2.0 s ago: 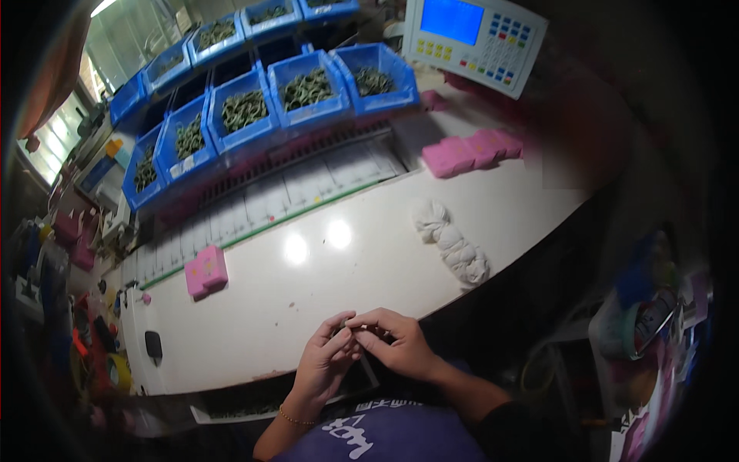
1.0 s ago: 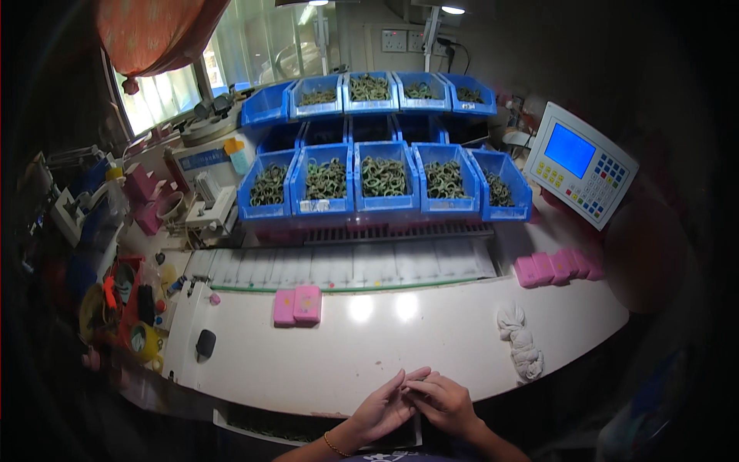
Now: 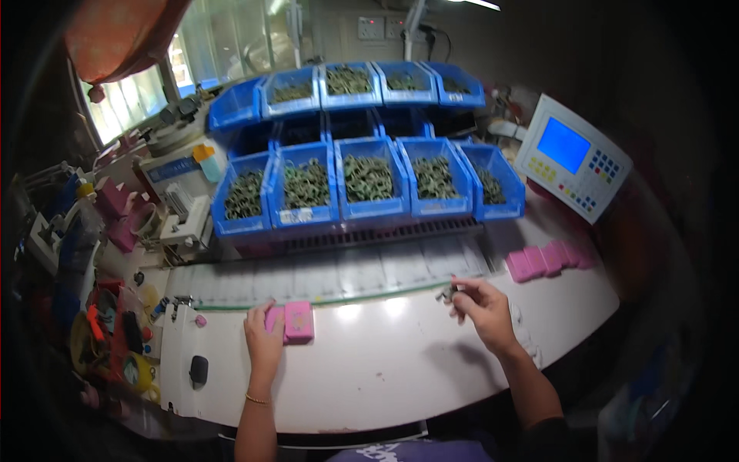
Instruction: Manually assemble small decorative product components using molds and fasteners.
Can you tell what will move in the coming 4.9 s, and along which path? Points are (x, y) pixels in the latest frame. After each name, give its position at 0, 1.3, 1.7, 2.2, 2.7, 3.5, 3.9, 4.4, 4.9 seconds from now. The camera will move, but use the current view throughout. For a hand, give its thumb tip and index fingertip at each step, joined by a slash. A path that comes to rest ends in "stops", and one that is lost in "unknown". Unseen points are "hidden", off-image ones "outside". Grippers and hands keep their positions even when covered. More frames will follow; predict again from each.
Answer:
pink rubber mold block: (298, 321) (378, 332) (379, 331) (373, 330) (406, 387) (408, 391) stops
pink rubber mold block: (275, 321) hidden hidden (330, 332) (316, 332) stops
green wax ring: (447, 295) (457, 232) hidden hidden hidden hidden hidden hidden hidden
left hand: (278, 316)/(270, 306) (389, 352)/(372, 309) (388, 355)/(377, 312) (346, 348)/(335, 304) (411, 396)/(400, 370) (418, 405)/(406, 379) stops
right hand: (455, 297)/(450, 281) (469, 239)/(460, 231) (403, 134)/(399, 123) (370, 354)/(374, 298) (411, 408)/(417, 371) (423, 396)/(405, 371) (415, 392)/(401, 376) stops

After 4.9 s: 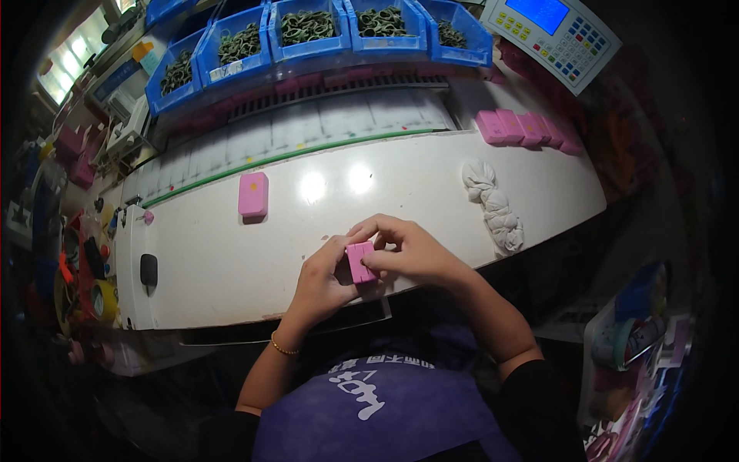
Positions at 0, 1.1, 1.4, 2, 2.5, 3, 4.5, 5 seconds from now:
pink rubber mold block: (361, 262) (358, 269) (357, 268) (359, 269) (361, 268) (356, 270) (353, 272) (327, 281)
white drawer of green wax scraps: (260, 337) (280, 338) (274, 341) stops
green wax ring: hidden hidden hidden hidden hidden hidden (388, 265) (394, 189)
pink and yellow mold core piece: hidden hidden hidden hidden hidden hidden (380, 278) (393, 196)
left hand: (376, 280)/(363, 244) (342, 340)/(341, 332) (346, 301)/(322, 265) (374, 285)/(352, 254) (378, 288)/(358, 253) (374, 288)/(356, 253) (348, 283)/(341, 253) (322, 274)/(304, 275)
right hand: (370, 258)/(356, 246) (370, 299)/(368, 233) (372, 292)/(366, 238) (377, 280)/(377, 243) (387, 259)/(378, 274) (353, 263)/(343, 231) (378, 289)/(367, 246) (392, 208)/(403, 166)

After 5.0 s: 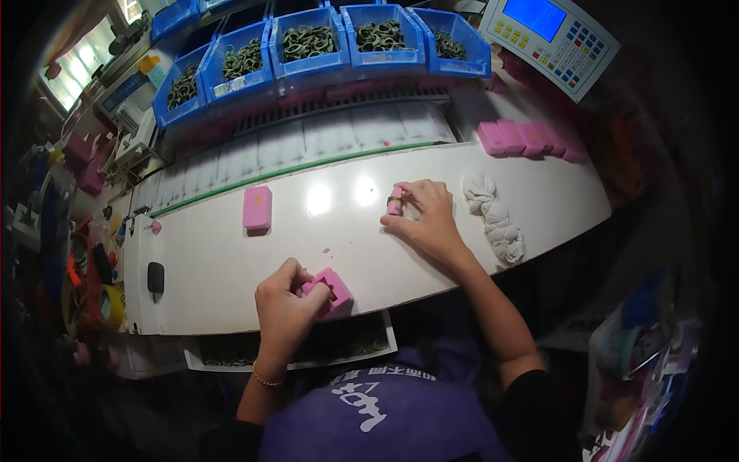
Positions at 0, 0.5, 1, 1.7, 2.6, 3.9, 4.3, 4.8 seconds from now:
pink rubber mold block: (329, 292) (304, 274) (340, 281) (342, 282) (329, 275) (304, 246) stops
knotted white cloth pouch: (494, 219) (494, 219) (494, 219) (353, 273) (477, 231) stops
green wax ring: (395, 202) (392, 202) (392, 202) (392, 202) (391, 200) (361, 270) (372, 272) (427, 188)
pink and yellow mold core piece: (394, 209) (391, 210) (391, 210) (391, 210) (390, 206) hidden hidden (354, 287)
pink and yellow mold core piece: (397, 194) (392, 193) (392, 193) (392, 193) (392, 190) (385, 219) stops
left hand: (323, 286)/(306, 287) (313, 269)/(296, 250) (350, 313)/(313, 237) (366, 320)/(319, 230) (338, 297)/(345, 269) (350, 265)/(372, 287) (363, 272)/(375, 297) (358, 298)/(351, 297)
right hand: (394, 221)/(404, 179) (315, 260)/(311, 231) (380, 229)/(382, 213) (391, 302)/(362, 273) (383, 223)/(392, 173) (373, 288)/(368, 253) (381, 286)/(375, 258) (396, 220)/(400, 200)

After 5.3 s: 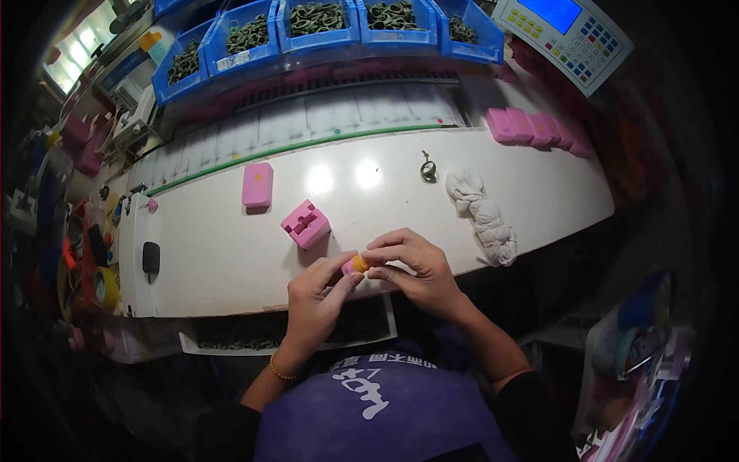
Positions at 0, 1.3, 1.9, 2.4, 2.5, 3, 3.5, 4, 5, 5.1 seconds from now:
pink rubber mold block: (306, 225) (306, 225) (306, 225) (306, 225) (306, 225) (306, 225) (297, 230) (299, 239) (338, 303) (338, 300)
knotted white cloth pouch: (483, 216) (456, 228) (427, 321) (495, 200) stops
pink and yellow mold core piece: (352, 267) (369, 268) (369, 266) (376, 268) (376, 269) (390, 247) (303, 229) (306, 239) hidden hidden
pink and yellow mold core piece: (365, 261) (363, 254) (366, 249) (374, 252) (374, 253) (395, 229) (308, 213) hidden hidden hidden
left hand: (358, 278)/(356, 255) (382, 277)/(363, 244) (387, 284)/(362, 231) (387, 281)/(374, 240) (388, 283)/(375, 241) (296, 236)/(283, 213) (298, 233)/(308, 219) (297, 233)/(306, 220) (330, 333)/(369, 279) (332, 330)/(366, 277)
right hand: (378, 269)/(369, 248) (454, 240)/(452, 201) (421, 284)/(399, 262) (383, 287)/(383, 237) (381, 285)/(381, 238) (373, 272)/(392, 223) (300, 252)/(313, 206) (327, 256)/(316, 215) (353, 327)/(336, 284) (356, 323)/(338, 279)

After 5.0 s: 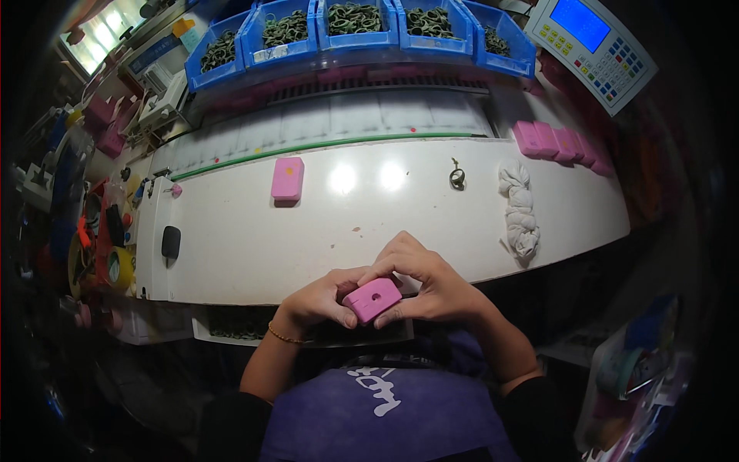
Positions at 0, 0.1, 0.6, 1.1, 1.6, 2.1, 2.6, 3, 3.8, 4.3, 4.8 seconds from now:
pink rubber mold block: (372, 300) (372, 297) (270, 241) (247, 118) (166, 140) (166, 140) (166, 140) (166, 140) (166, 140) hidden hidden
pink rubber mold block: (288, 179) (288, 179) (288, 179) (288, 179) (288, 179) (288, 179) (288, 179) (288, 179) (367, 238) (388, 257) (384, 261)
green wax ring: (457, 177) (457, 177) (465, 179) (453, 177) (409, 226) (410, 247) (422, 250) (410, 237) (432, 195) stops
left hand: (352, 330)/(392, 280) (355, 327)/(390, 278) (281, 251)/(258, 234) (263, 125)/(237, 124) (353, 232)/(352, 204) (388, 253)/(393, 246) (379, 301)/(379, 298) (335, 284)/(331, 276) (377, 261)/(365, 214) (393, 273)/(382, 240) (391, 274)/(382, 243)
right hand: (375, 326)/(363, 282) (378, 322)/(365, 278) (456, 183)/(467, 177) (444, 185)/(452, 185) (428, 216)/(412, 230) (425, 227)/(413, 251) (430, 247)/(418, 258) (408, 248)/(405, 244) (426, 221)/(435, 202) (395, 277)/(392, 236) (394, 274)/(394, 232)

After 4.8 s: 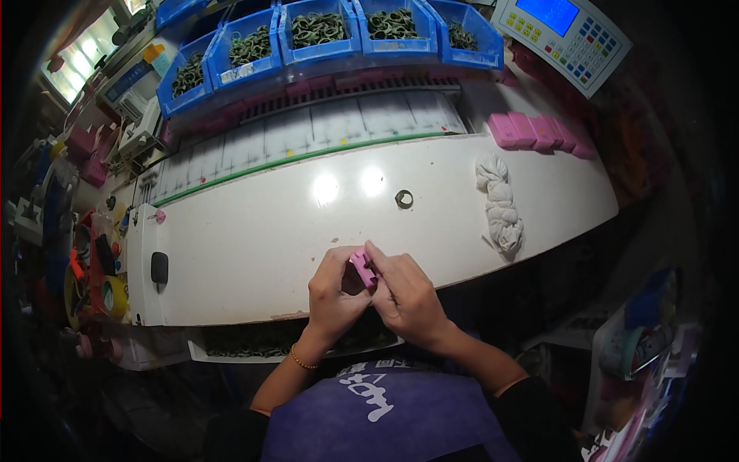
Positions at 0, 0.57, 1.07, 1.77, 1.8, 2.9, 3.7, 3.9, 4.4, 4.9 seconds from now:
pink rubber mold block: (364, 269) (365, 270) (367, 268) (357, 272) (356, 271) (356, 265) (381, 272) (375, 270) (368, 268) (370, 267)
knotted white cloth pouch: (499, 204) (499, 204) (499, 204) (499, 204) (499, 204) (499, 204) (499, 204) (499, 204) (499, 204) (479, 210)
green wax pendant piece: hidden hidden (368, 267) hidden hidden (360, 269) (423, 212) stops
left hand: (375, 280)/(361, 251) (374, 284)/(363, 254) (372, 285)/(360, 253) (362, 272)/(351, 245) (362, 271)/(350, 247) (347, 263)/(350, 245) (368, 271)/(366, 251) (349, 248)/(343, 238) (381, 312)/(353, 239) (393, 320)/(351, 230)
right hand: (375, 282)/(371, 240) (379, 266)/(372, 236) (375, 246)/(356, 237) (368, 258)/(358, 254) (368, 259)/(358, 254) (377, 271)/(381, 266) (390, 269)/(395, 255) (381, 297)/(388, 286) (397, 320)/(392, 309) (483, 242)/(482, 205)

